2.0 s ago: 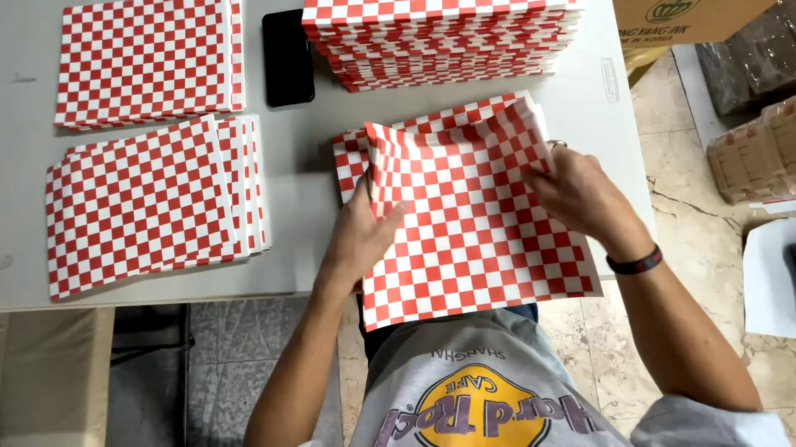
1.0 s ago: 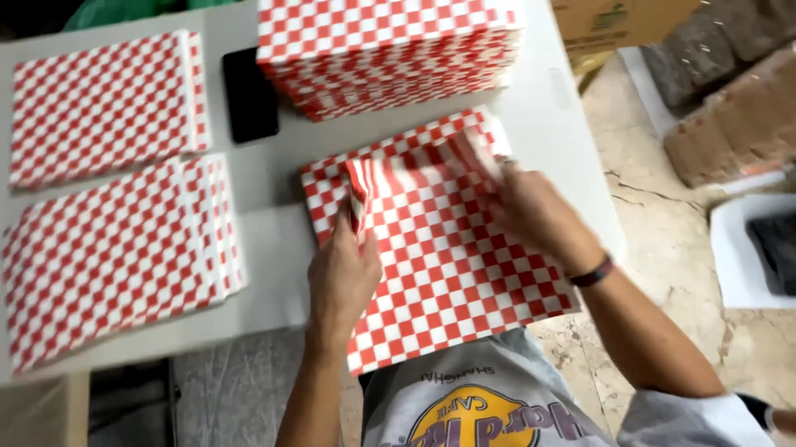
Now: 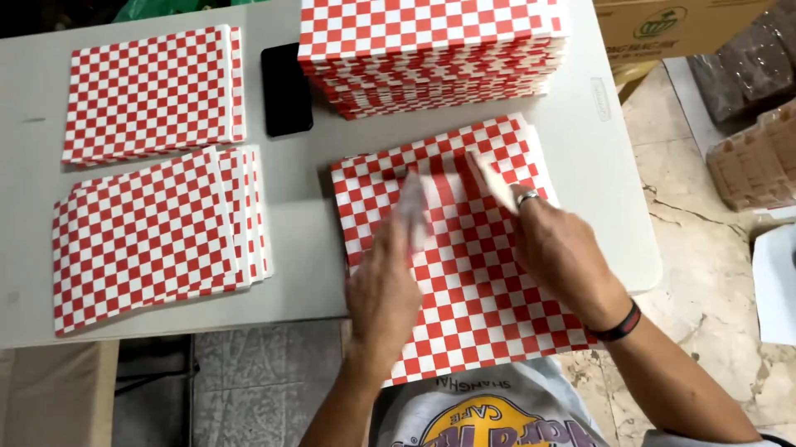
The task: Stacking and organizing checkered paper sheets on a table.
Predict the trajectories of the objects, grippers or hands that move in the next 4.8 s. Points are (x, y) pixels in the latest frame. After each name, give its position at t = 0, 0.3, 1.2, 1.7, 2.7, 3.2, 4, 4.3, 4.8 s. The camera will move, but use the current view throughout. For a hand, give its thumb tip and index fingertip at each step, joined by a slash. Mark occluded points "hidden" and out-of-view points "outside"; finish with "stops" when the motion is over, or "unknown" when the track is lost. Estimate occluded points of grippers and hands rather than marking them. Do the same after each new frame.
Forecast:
bundle of red-and-white checkered paper sheets: (470, 267) (469, 272) (464, 276) (461, 276) (470, 282) (478, 288) (463, 202) (458, 212) (437, 185)
left hand: (404, 260)/(402, 203) (410, 269)/(394, 224) (413, 279)/(397, 226) (401, 278)/(392, 224) (406, 288)/(387, 252) (411, 311)/(400, 240) (352, 234)/(326, 193) (358, 213)/(338, 175) (347, 177)/(328, 194)
right hand: (518, 236)/(523, 230) (517, 238)/(516, 214) (517, 255)/(508, 203) (507, 257)/(511, 210) (515, 250)/(518, 233) (512, 266)/(519, 240) (578, 221)/(590, 195) (559, 211)/(572, 176) (520, 128)/(532, 145)

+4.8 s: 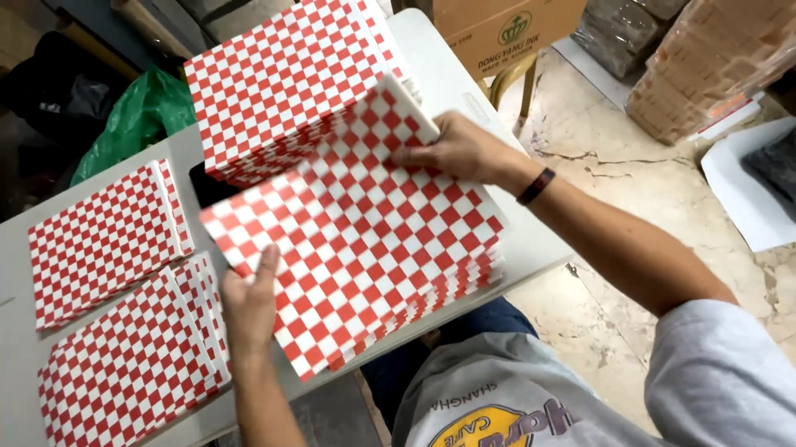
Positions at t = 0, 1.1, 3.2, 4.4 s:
bundle of red-and-white checkered paper sheets: (361, 230) (388, 253) (402, 245) (402, 245)
bundle of red-and-white checkered paper sheets: (124, 366) (124, 366) (124, 366) (143, 351)
left hand: (275, 252)/(269, 271) (313, 286)/(253, 260) (110, 357)/(59, 377) (100, 355)/(75, 373)
right hand: (384, 166)/(404, 175) (387, 180)/(378, 153) (258, 279)/(233, 288) (151, 305)/(191, 280)

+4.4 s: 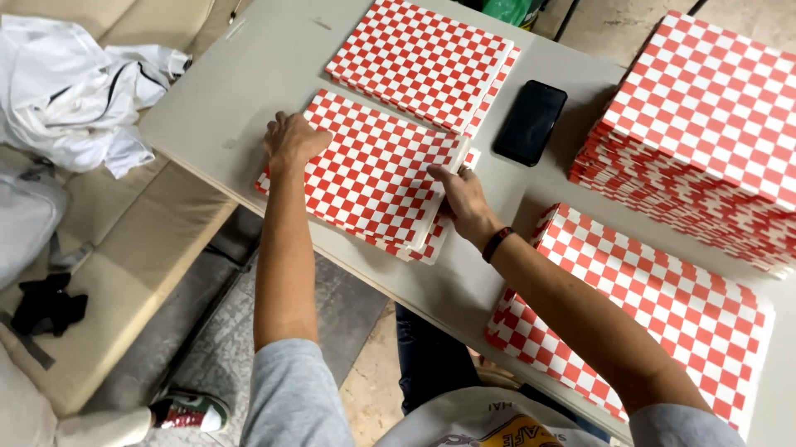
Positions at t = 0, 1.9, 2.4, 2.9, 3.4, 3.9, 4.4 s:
bundle of red-and-white checkered paper sheets: (361, 171) (788, 339) outside (667, 353) (661, 331) (652, 332) (681, 362)
right hand: (420, 161)/(442, 167) outside outside (745, 369)/(734, 373) (721, 332)/(715, 337) (714, 352)/(719, 343) (725, 374)/(716, 341)

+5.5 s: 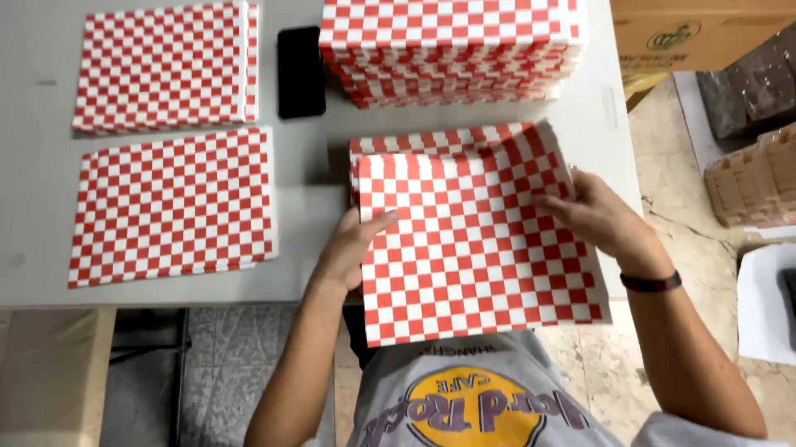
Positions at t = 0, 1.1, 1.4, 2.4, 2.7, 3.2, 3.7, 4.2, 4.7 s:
bundle of red-and-white checkered paper sheets: (475, 242) (484, 260) (506, 152) (470, 200) (459, 220) (465, 233) (464, 241) stops
left hand: (400, 213)/(394, 210) (396, 252)/(409, 197) (349, 210)/(335, 170) (383, 167)/(374, 175) (388, 198)/(395, 194) (416, 226)/(416, 172) (416, 229)/(423, 168) (413, 218)/(426, 164) (389, 222)/(393, 170)
right hand: (531, 199)/(535, 198) (537, 216)/(546, 214) (648, 172)/(648, 179) (539, 156)/(545, 165) (535, 203)/(510, 156) (523, 204)/(518, 170) (498, 206)/(506, 183) (507, 204)/(515, 186) (515, 203)/(525, 203)

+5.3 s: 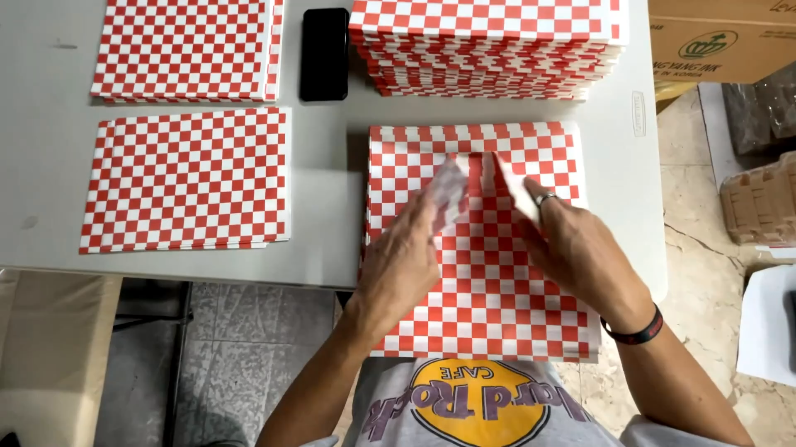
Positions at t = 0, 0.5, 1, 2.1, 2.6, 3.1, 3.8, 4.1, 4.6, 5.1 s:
bundle of red-and-white checkered paper sheets: (485, 263) (484, 278) (505, 200) (486, 211) (474, 237) (483, 239) (496, 244) (494, 239) (495, 240) (498, 250)
left hand: (429, 243)/(439, 175) (412, 253)/(416, 214) (398, 209)/(388, 173) (418, 191)/(417, 182) (420, 235)/(459, 183) (420, 215)/(413, 209) (441, 233)/(454, 173) (431, 209)/(430, 200) (433, 191)/(430, 197) (429, 222)/(443, 188)
right hand: (527, 231)/(528, 207) (552, 250)/(571, 274) (611, 216)/(623, 188) (564, 192)/(560, 179) unknown

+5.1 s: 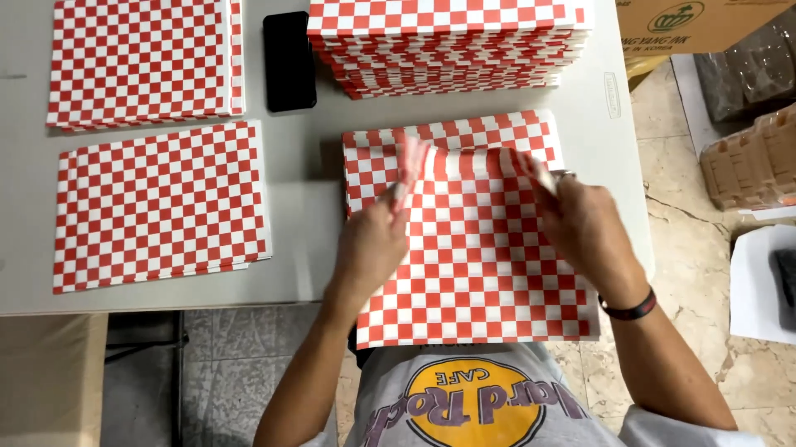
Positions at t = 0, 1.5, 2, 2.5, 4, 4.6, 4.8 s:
bundle of red-and-white checkered paper sheets: (475, 248) hidden hidden (485, 257) (481, 200) (501, 135) (484, 170)

